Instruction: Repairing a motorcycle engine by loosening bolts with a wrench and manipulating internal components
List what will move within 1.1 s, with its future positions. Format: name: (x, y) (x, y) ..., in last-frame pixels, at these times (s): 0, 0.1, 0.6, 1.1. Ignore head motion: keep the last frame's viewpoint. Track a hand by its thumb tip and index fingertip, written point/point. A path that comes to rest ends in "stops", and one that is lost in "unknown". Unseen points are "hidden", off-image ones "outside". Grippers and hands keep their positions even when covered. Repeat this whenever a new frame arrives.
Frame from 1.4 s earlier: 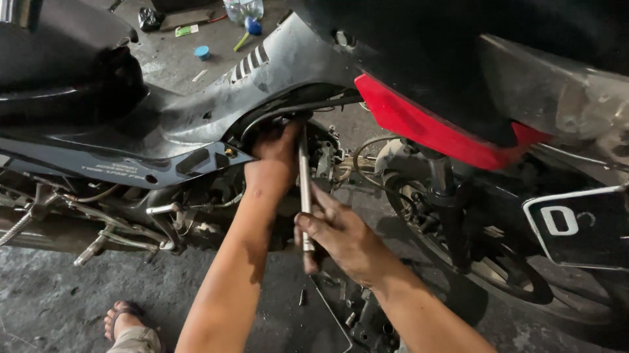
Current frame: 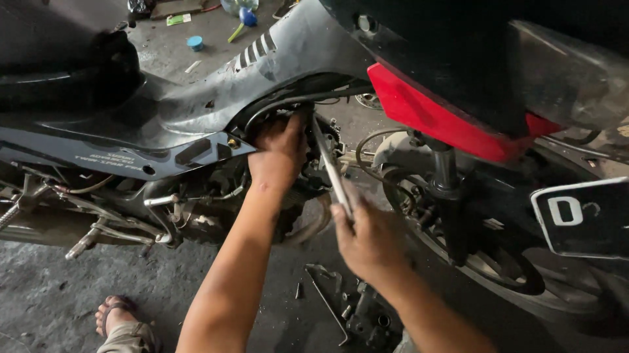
long silver ratchet wrench: (331, 169) (320, 175) (336, 166) (351, 154)
right hand: (336, 207)/(341, 179) (315, 222)/(327, 180) (351, 215)/(351, 182) (375, 198)/(376, 182)

